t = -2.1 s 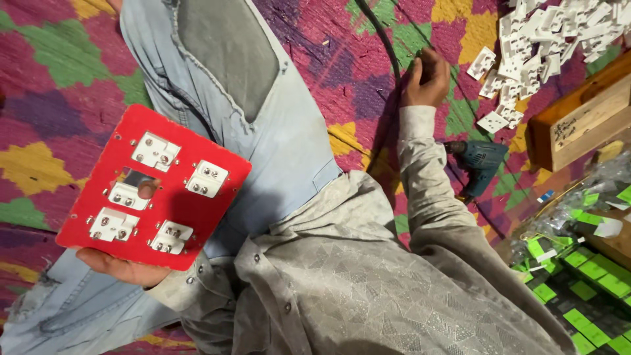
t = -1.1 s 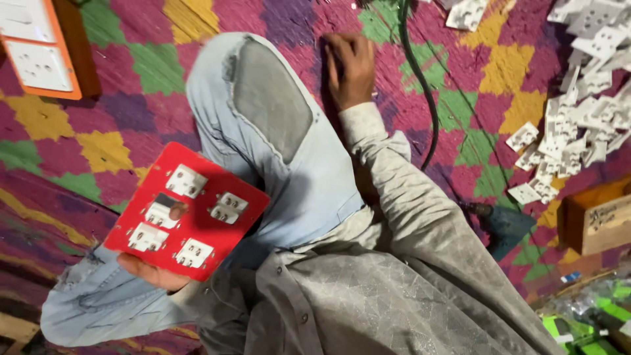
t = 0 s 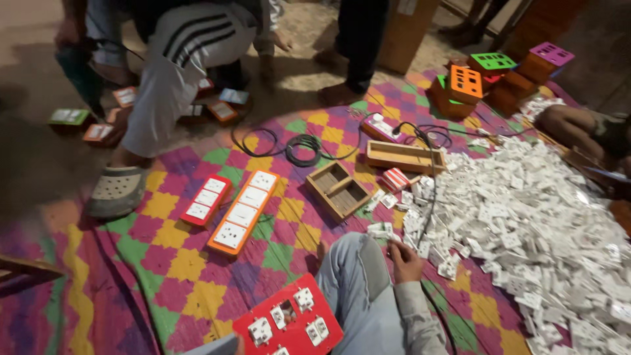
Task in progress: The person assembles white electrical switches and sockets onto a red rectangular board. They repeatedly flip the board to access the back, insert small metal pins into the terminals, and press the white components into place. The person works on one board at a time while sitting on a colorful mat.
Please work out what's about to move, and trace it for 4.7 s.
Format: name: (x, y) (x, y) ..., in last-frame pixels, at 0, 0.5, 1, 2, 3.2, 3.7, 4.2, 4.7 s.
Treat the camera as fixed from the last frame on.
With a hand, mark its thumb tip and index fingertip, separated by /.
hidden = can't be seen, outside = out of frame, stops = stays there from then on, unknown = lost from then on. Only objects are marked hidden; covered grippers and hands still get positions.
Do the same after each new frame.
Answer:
red rectangular switch board: (288, 325) (296, 321) (288, 304) (279, 330) (264, 354) outside stops
left hand: (222, 320)/(254, 303) (250, 321)/(276, 304) (258, 315)/(276, 300) (261, 314)/(282, 306) (238, 335)/(260, 327) (240, 336)/(266, 330) stops
right hand: (392, 243)/(393, 237) (341, 262)/(341, 257) (292, 286)/(291, 279) (286, 295)/(286, 290) (281, 310)/(285, 308) (274, 325)/(269, 322) (275, 326)/(271, 325) (272, 332)/(265, 327)

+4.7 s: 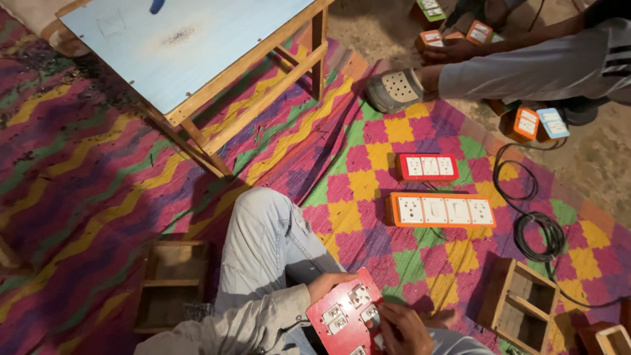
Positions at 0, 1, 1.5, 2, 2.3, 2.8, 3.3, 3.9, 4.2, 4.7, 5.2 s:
red rectangular switch board: (351, 318) (351, 323) (352, 320) (347, 323) (351, 329) outside outside outside (368, 353) (356, 347) (352, 327)
left hand: (356, 275)/(372, 296) (355, 288)/(372, 310) (357, 285)/(375, 308) (357, 288)/(373, 309) (360, 294)/(375, 312) (368, 322)/(382, 333) (375, 336)/(390, 334) (377, 335)/(391, 331) (376, 318)/(389, 333) (364, 306)/(379, 316) (358, 291)/(374, 310)
right hand: (381, 314)/(384, 306) (385, 315)/(387, 311) (391, 319)/(387, 315) (386, 321)/(384, 320) (394, 328)/(387, 327) (393, 334)/(398, 329) (394, 332)/(395, 326) (391, 335)/(398, 330) (391, 334)/(396, 328) (394, 333)/(395, 331) (387, 326)/(385, 318)

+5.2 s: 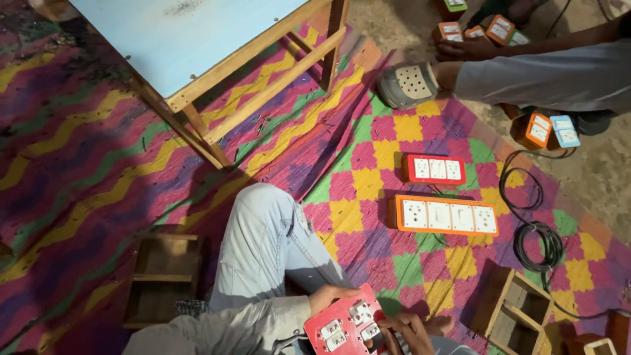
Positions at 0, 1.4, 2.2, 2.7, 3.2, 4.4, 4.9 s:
red rectangular switch board: (347, 327) (351, 338) (352, 347) (354, 348) (354, 351) (365, 343) (368, 345)
left hand: (357, 292)/(371, 312) (360, 295)/(377, 322) (359, 296)/(376, 319) (360, 297)/(376, 323) (361, 298)/(377, 326) (366, 308)/(380, 328) (362, 313)/(373, 318)
right hand: (382, 330)/(381, 321) (384, 338)/(385, 331) (384, 340)/(390, 336) (384, 344)/(385, 335) (384, 344)/(390, 338) outside/(402, 346) outside/(407, 346)

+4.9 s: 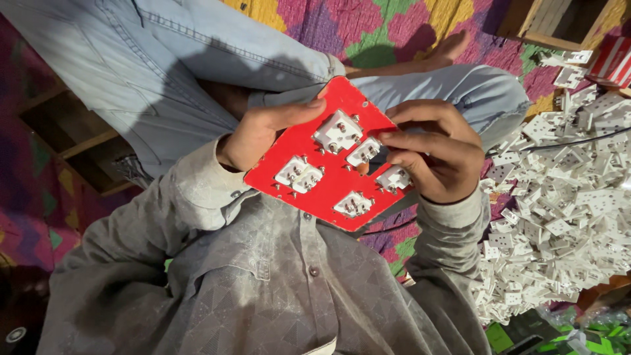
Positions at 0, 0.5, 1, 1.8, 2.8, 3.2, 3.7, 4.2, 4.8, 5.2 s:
left hand: (310, 113)/(332, 108) (315, 115)/(341, 128) (317, 112)/(342, 128) (314, 118)/(336, 126) (314, 113)/(331, 127) (311, 132)/(334, 126) (311, 143)/(334, 128) (319, 118)/(346, 138) (323, 118)/(356, 138) (323, 118)/(357, 140)
right hand: (383, 157)/(387, 134) (378, 151)/(391, 139) (375, 149)/(388, 138) (382, 150)/(384, 140) (386, 144)/(388, 136) (376, 144)/(381, 137) (377, 148)/(378, 140) (373, 157)/(383, 142) (386, 159)/(378, 146) (379, 174)/(388, 149)

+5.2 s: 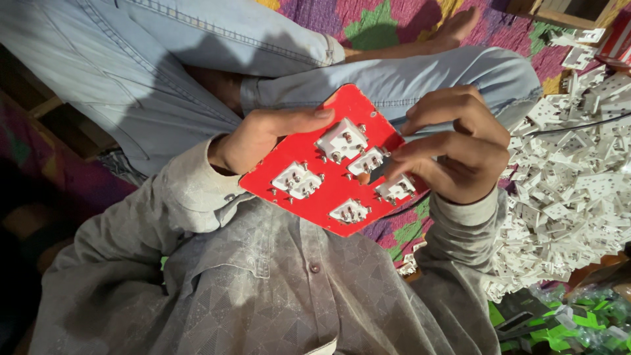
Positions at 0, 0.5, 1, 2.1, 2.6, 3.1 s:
red rectangular switch board: (332, 161) (333, 159) (334, 158) (386, 90) (382, 111) (390, 112)
left hand: (324, 109)/(361, 133) (321, 106)/(362, 130) (318, 106)/(358, 128) (397, 173)/(398, 90) (347, 80)/(353, 68) (351, 63)/(370, 66)
right hand: (386, 172)/(396, 144) (394, 185)/(400, 150) (398, 187)/(401, 147) (396, 140)/(408, 113) (435, 136)/(427, 105) (437, 131)/(437, 106)

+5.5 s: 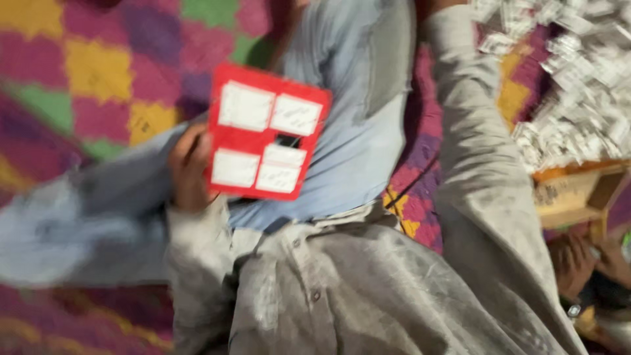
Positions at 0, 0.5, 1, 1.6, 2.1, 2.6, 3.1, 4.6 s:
red rectangular switch board: (266, 133) (272, 131) (263, 132) (265, 137) (251, 119) (253, 118) (256, 117) (238, 152)
white rocker switch: hidden hidden (295, 141) (288, 148) (281, 138) (282, 141) (285, 141) (266, 170)
left hand: (209, 132)/(220, 128) (247, 135)/(243, 125) (238, 136)/(236, 123) (233, 135)/(237, 125) (207, 164)/(202, 113) (264, 151)/(196, 113) (271, 148)/(212, 114) (255, 173)/(168, 147)

